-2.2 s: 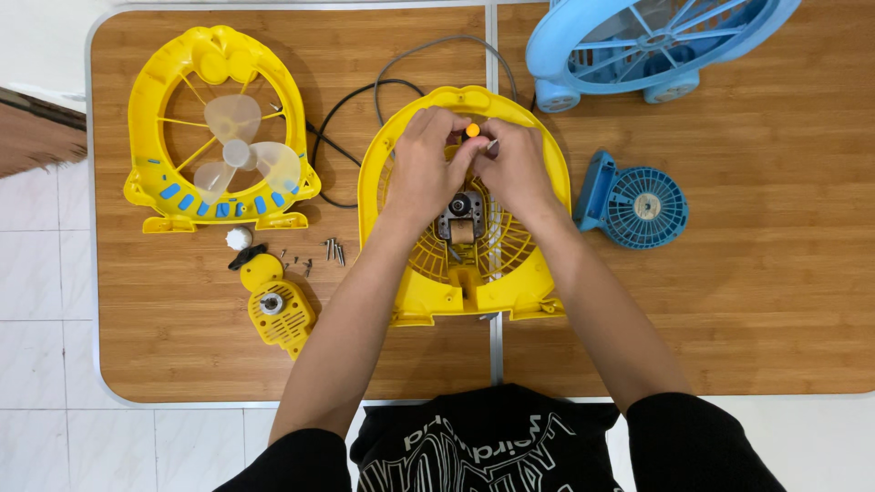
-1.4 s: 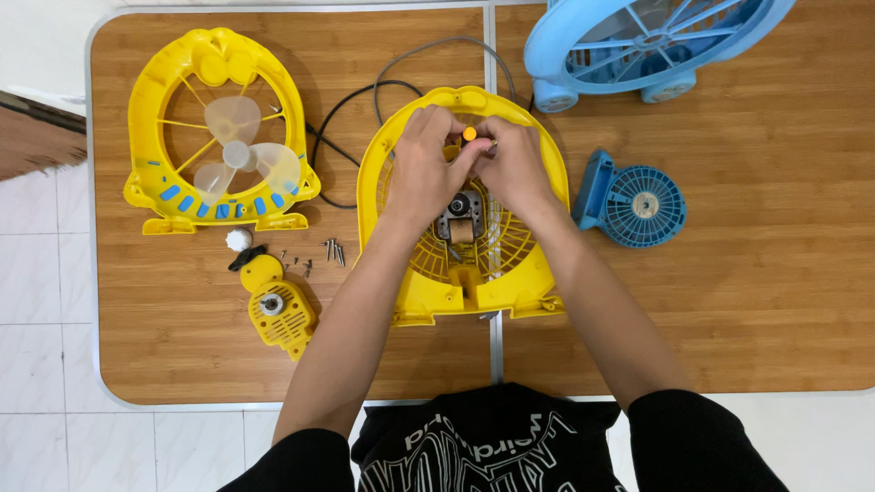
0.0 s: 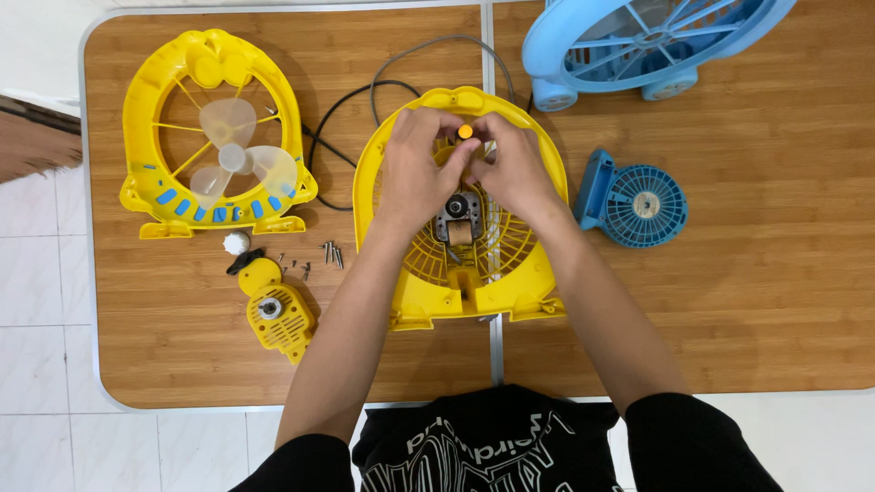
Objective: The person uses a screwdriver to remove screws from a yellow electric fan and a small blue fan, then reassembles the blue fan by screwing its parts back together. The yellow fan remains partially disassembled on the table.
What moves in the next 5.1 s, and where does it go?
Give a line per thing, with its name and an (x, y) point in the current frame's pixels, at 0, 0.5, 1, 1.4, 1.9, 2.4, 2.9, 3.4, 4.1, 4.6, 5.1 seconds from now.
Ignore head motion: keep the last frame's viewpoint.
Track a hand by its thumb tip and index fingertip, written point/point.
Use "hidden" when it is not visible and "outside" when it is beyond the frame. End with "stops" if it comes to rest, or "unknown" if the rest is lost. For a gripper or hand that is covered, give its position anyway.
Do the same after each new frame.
black and orange screwdriver: (465, 135) (476, 136) (462, 135) (445, 136) (362, 157) (346, 231) (329, 186) (277, 119) (258, 88) (400, 163) (518, 276)
yellow fan housing with motor: (461, 213) (461, 213) (461, 213) (461, 213) (461, 213) (451, 213) (431, 165) (382, 103) (360, 76) (372, 65) (372, 65)
gray power plug with cord: hidden hidden hidden hidden (483, 308) (483, 308) (483, 308) (483, 308) (483, 308) (483, 308) (529, 266)
left hand: (473, 144)/(457, 125) (464, 144)/(480, 115) (468, 147)/(458, 120) (460, 138)/(440, 123) (371, 154)/(370, 121) (360, 236)/(340, 217) (333, 188)/(322, 169) (283, 124)/(267, 101) (261, 97)/(246, 77) (407, 166)/(397, 144) (514, 290)/(498, 278)
right hand: (469, 154)/(470, 132) (478, 151)/(462, 122) (476, 149)/(466, 133) (482, 144)/(474, 127) (510, 180)/(500, 163) (552, 196)/(560, 172) (534, 148)/(533, 124) (480, 98)/(493, 50) (445, 81)/(452, 29) (517, 186)/(510, 172) (543, 272)/(539, 262)

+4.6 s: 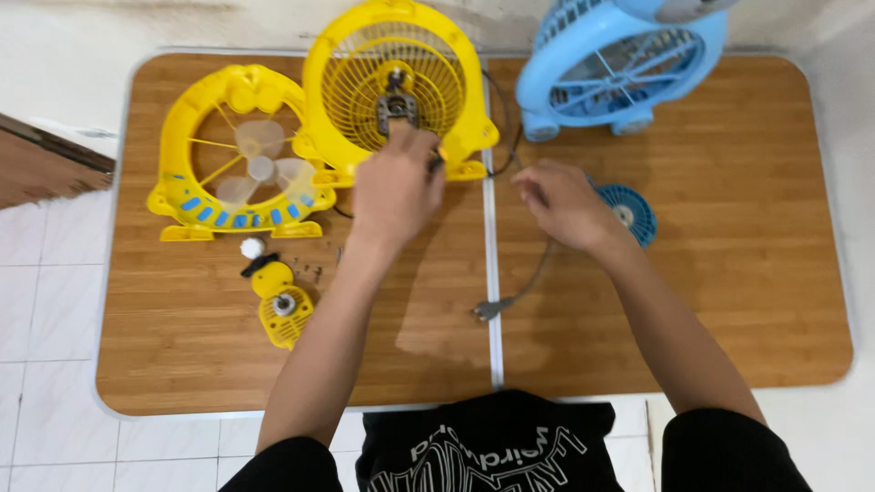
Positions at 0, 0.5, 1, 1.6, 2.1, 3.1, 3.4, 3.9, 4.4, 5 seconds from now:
black and orange screwdriver: (435, 164) (524, 279) (497, 243) (466, 201) (540, 215) (467, 231) (430, 254) (420, 238) (454, 213) (466, 218)
small blue fan: (626, 215) (626, 215) (626, 215) (626, 215) (610, 204) (517, 242) (478, 258) stops
gray power plug with cord: (488, 310) (533, 272) (488, 227) (476, 199) (444, 180) stops
left hand: (440, 167)/(434, 148) (521, 292)/(505, 283) (471, 231)/(465, 231) (471, 205)/(459, 191) (548, 223)/(550, 204) (486, 231)/(478, 210) (445, 255)/(435, 231) (430, 240)/(425, 222) (459, 222)/(458, 195) (469, 229)/(473, 201)
right hand: (526, 194)/(520, 183) (546, 276)/(542, 267) (513, 231)/(513, 228) (493, 207)/(492, 197) (594, 221)/(623, 164) (527, 282)/(523, 209) (489, 298)/(474, 231) (490, 312)/(475, 240) (471, 264)/(478, 234) (473, 263)/(480, 236)

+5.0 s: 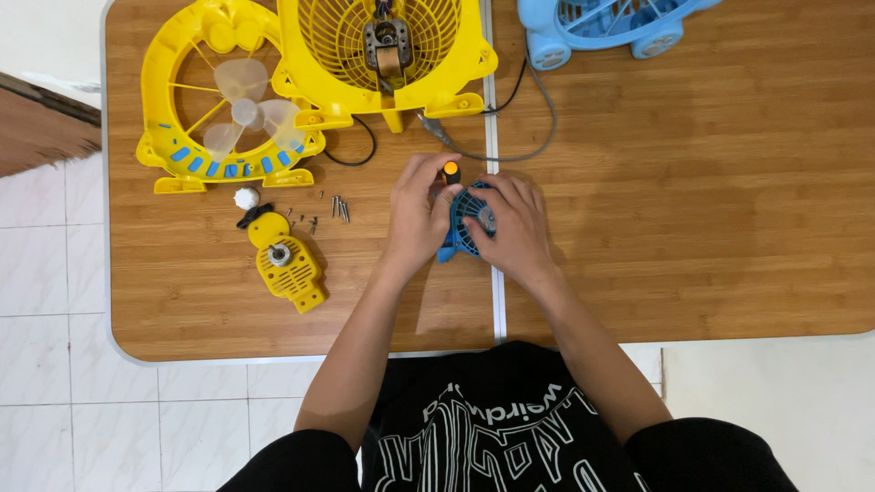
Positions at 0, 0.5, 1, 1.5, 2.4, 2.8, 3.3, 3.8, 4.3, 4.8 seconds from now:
black and orange screwdriver: (453, 174) (458, 177) (463, 187) (456, 182) (452, 175) (456, 174) (454, 174) (459, 173) (452, 177) (432, 164)
left hand: (457, 186)/(459, 155) (456, 191)/(467, 157) (449, 190)/(476, 166) (472, 193)/(456, 169) (458, 180)/(458, 159) (480, 174)/(441, 170) (471, 178)/(452, 160) (461, 179)/(467, 147) (472, 181)/(446, 158) (441, 171)/(432, 140)
right hand: (467, 222)/(474, 192) (466, 222)/(475, 190) (467, 221)/(475, 190) (467, 222)/(477, 189) (461, 190)/(457, 176) (454, 195)/(459, 176) (458, 195)/(458, 169) (458, 192)/(457, 182) (454, 198)/(457, 175) (461, 202)/(461, 183)

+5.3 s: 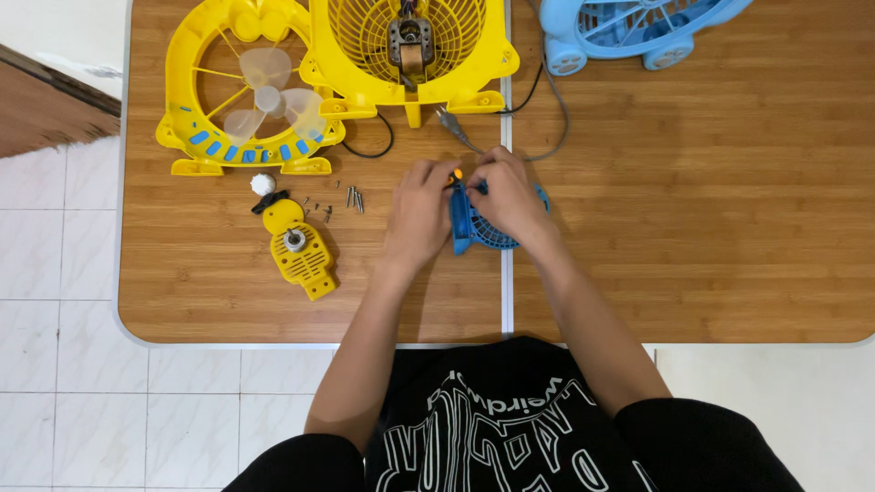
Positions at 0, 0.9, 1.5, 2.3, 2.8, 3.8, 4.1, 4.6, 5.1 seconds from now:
black and orange screwdriver: (455, 176) (450, 174) (604, 194) (653, 204) (645, 187) (462, 168) (469, 175) (499, 183) (511, 187)
small blue fan: (495, 215) (495, 213) (479, 208) (479, 208) (479, 208) (499, 192) (504, 184) stops
small screw: hidden (498, 175) (657, 190) (720, 203) (711, 199) (690, 190) stops
left hand: (447, 191)/(456, 161) (449, 188)/(447, 155) (616, 198)/(627, 182) (657, 210)/(666, 197) (646, 194)/(659, 174) (471, 179)/(473, 147) (479, 185)/(480, 154) (500, 194)/(508, 162) (508, 195)/(527, 168)
right hand: (469, 194)/(469, 188) (509, 173)/(504, 174) (630, 195)/(623, 194) (678, 212)/(688, 208) (671, 207)/(693, 188) (510, 239)/(502, 164) (513, 229)/(505, 153) (506, 222)/(509, 172) (510, 219)/(515, 176)

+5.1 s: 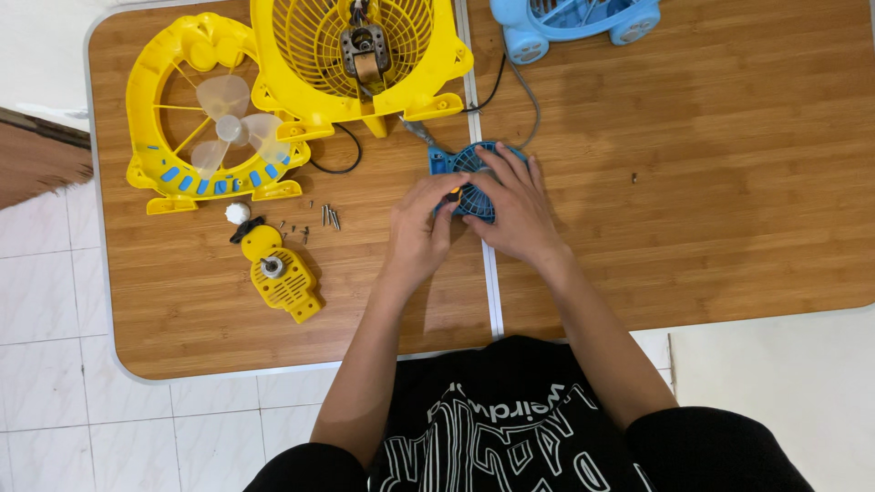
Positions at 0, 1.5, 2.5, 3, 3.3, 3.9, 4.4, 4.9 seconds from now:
black and orange screwdriver: (453, 195) (452, 180) (447, 181) (438, 193) (445, 184) (448, 182) (443, 180) (438, 183)
left hand: (453, 203)/(465, 175) (448, 177)/(451, 153) (443, 183)/(451, 155) (458, 186)/(429, 185) (466, 185)/(426, 194) (457, 190)/(438, 174) (461, 189)/(451, 165) (456, 188)/(439, 169)
right hand: (469, 223)/(468, 178) (456, 203)/(455, 185) (452, 198)/(451, 183) (453, 204)/(454, 184) (449, 205)/(450, 183) (457, 193)/(457, 180) (448, 202)/(453, 181) (452, 204)/(455, 180)

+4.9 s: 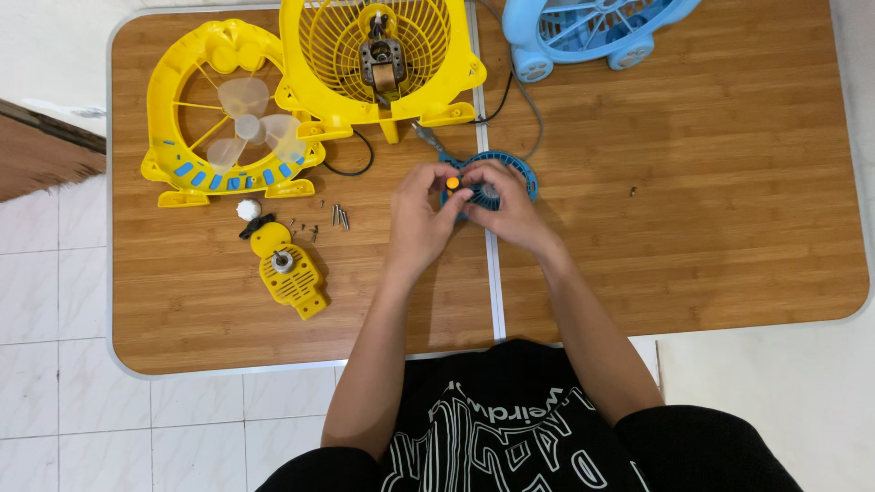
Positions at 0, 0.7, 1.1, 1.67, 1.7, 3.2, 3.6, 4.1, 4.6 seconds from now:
black and orange screwdriver: (453, 186) (459, 181) (469, 186) (453, 184) (451, 185) (439, 200) (440, 200) (444, 198) (455, 184)
small screw: hidden hidden hidden hidden hidden hidden (474, 195) (481, 201) (494, 183)
left hand: (469, 191)/(454, 173) (469, 190)/(459, 168) (491, 195)/(454, 189) (468, 188)/(445, 176) (467, 187)/(442, 177) (449, 203)/(444, 186) (451, 204)/(443, 186) (454, 202)/(447, 185) (461, 189)/(457, 172)
right hand: (462, 209)/(465, 187) (465, 202)/(463, 183) (466, 209)/(465, 188) (475, 201)/(472, 189) (474, 203)/(473, 190) (468, 210)/(466, 205) (486, 201)/(482, 194) (487, 213)/(485, 201) (499, 189)/(499, 181)

